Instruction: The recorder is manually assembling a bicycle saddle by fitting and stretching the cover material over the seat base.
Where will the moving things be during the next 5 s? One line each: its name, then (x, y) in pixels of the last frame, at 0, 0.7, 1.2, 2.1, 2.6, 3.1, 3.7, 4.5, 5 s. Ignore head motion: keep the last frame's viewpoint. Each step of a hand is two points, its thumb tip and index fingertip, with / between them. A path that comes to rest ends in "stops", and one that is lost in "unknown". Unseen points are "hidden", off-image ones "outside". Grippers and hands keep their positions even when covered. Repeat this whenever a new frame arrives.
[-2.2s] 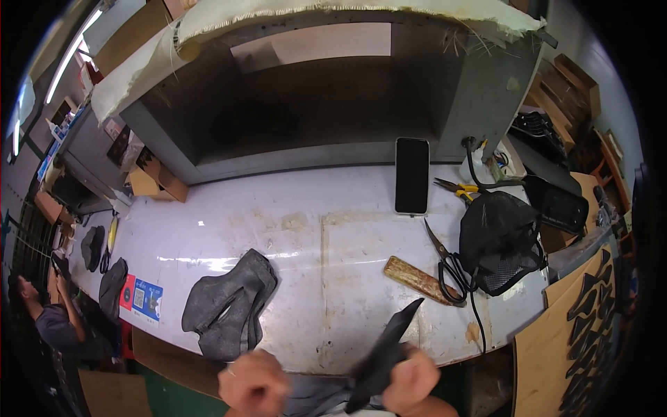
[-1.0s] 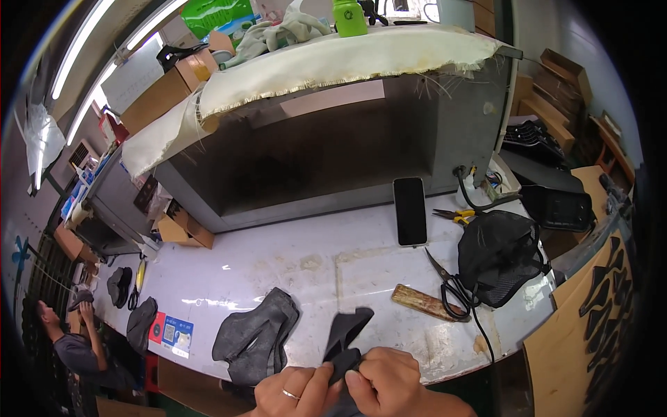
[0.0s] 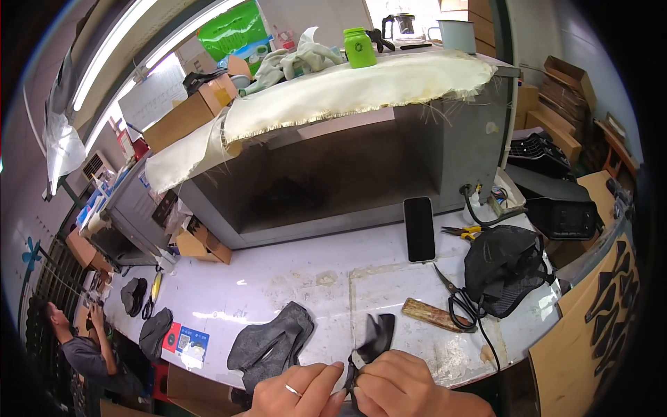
black saddle cover: (367, 354) (333, 375) (331, 362) (340, 368) (345, 401) (353, 376) (369, 381) (357, 396) (364, 347)
left hand: (336, 388)/(338, 372) (331, 395)/(333, 370) (327, 396)/(314, 402) (332, 390)/(309, 399) (316, 412)/outside (353, 396)/(328, 401) (353, 397)/(339, 403) (313, 363)/(309, 373) (280, 362)/(285, 345)
right hand: (360, 390)/(363, 384) (350, 399)/(353, 390) (342, 406)/(343, 394) outside/(340, 410) (373, 412)/(382, 414) (364, 378)/(370, 374) (362, 396)/(377, 396) (395, 388)/(403, 388) (422, 353)/(411, 365)

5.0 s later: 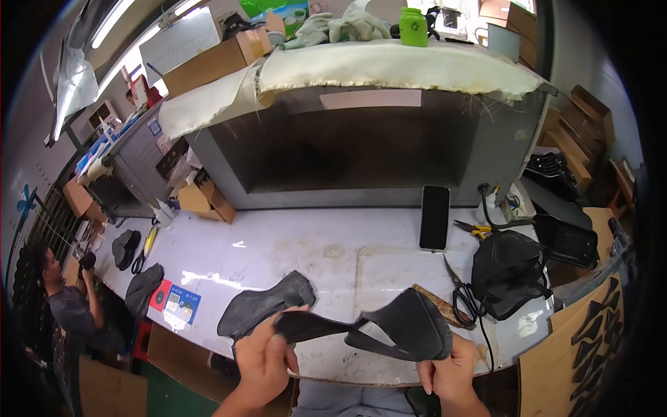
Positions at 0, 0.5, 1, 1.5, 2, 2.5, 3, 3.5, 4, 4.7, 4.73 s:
black saddle cover: (375, 329) (401, 356) (389, 370) (396, 389) (397, 381) (404, 389) (415, 407) (403, 397) (404, 396) (370, 402) (369, 402)
left hand: (284, 337)/(291, 318) (322, 378)/(318, 340) (372, 398)/(380, 338) (359, 415)/(386, 368) (366, 402)/(395, 364) (366, 410)/(396, 376) outside/(400, 412) (363, 412)/(393, 388) (364, 407)/(391, 383) (355, 411)/(355, 390) (356, 410)/(354, 391)
right hand: (431, 342)/(417, 354) (413, 350)/(381, 339) (376, 384)/(374, 379) (454, 363)/(449, 370) (406, 365)/(384, 358) (412, 374)/(395, 392) (434, 402)/(421, 413) (399, 394)/(397, 392) (408, 386)/(406, 389) (375, 397)/(373, 391) (375, 397)/(373, 390)

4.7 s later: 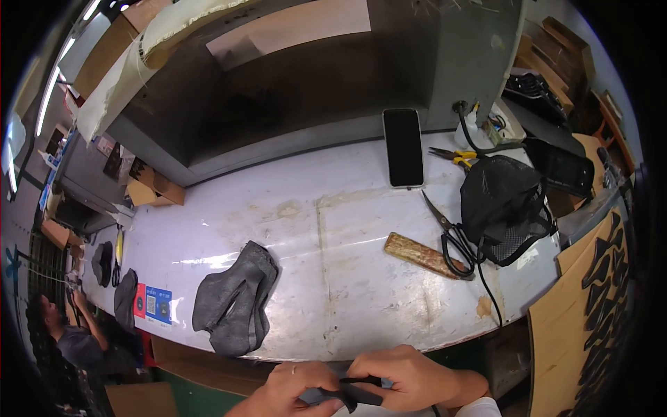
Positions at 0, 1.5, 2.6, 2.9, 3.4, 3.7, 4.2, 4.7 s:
black saddle cover: (352, 394) (369, 389) (383, 375) (377, 372) (380, 371) (385, 361) stops
left hand: (341, 401)/(333, 383) (340, 396)/(352, 370) (340, 393)/(350, 362) (337, 389)/(343, 358) (342, 392)/(354, 365) (338, 399)/(344, 361) (339, 391)/(344, 354) (345, 397)/(346, 351)
right hand: (358, 388)/(355, 381) (363, 376)/(361, 368) (371, 377)/(373, 361) (354, 395)/(338, 377) (368, 357)/(348, 363) (374, 365)/(377, 350) (350, 389)/(327, 372) (350, 398)/(329, 370)

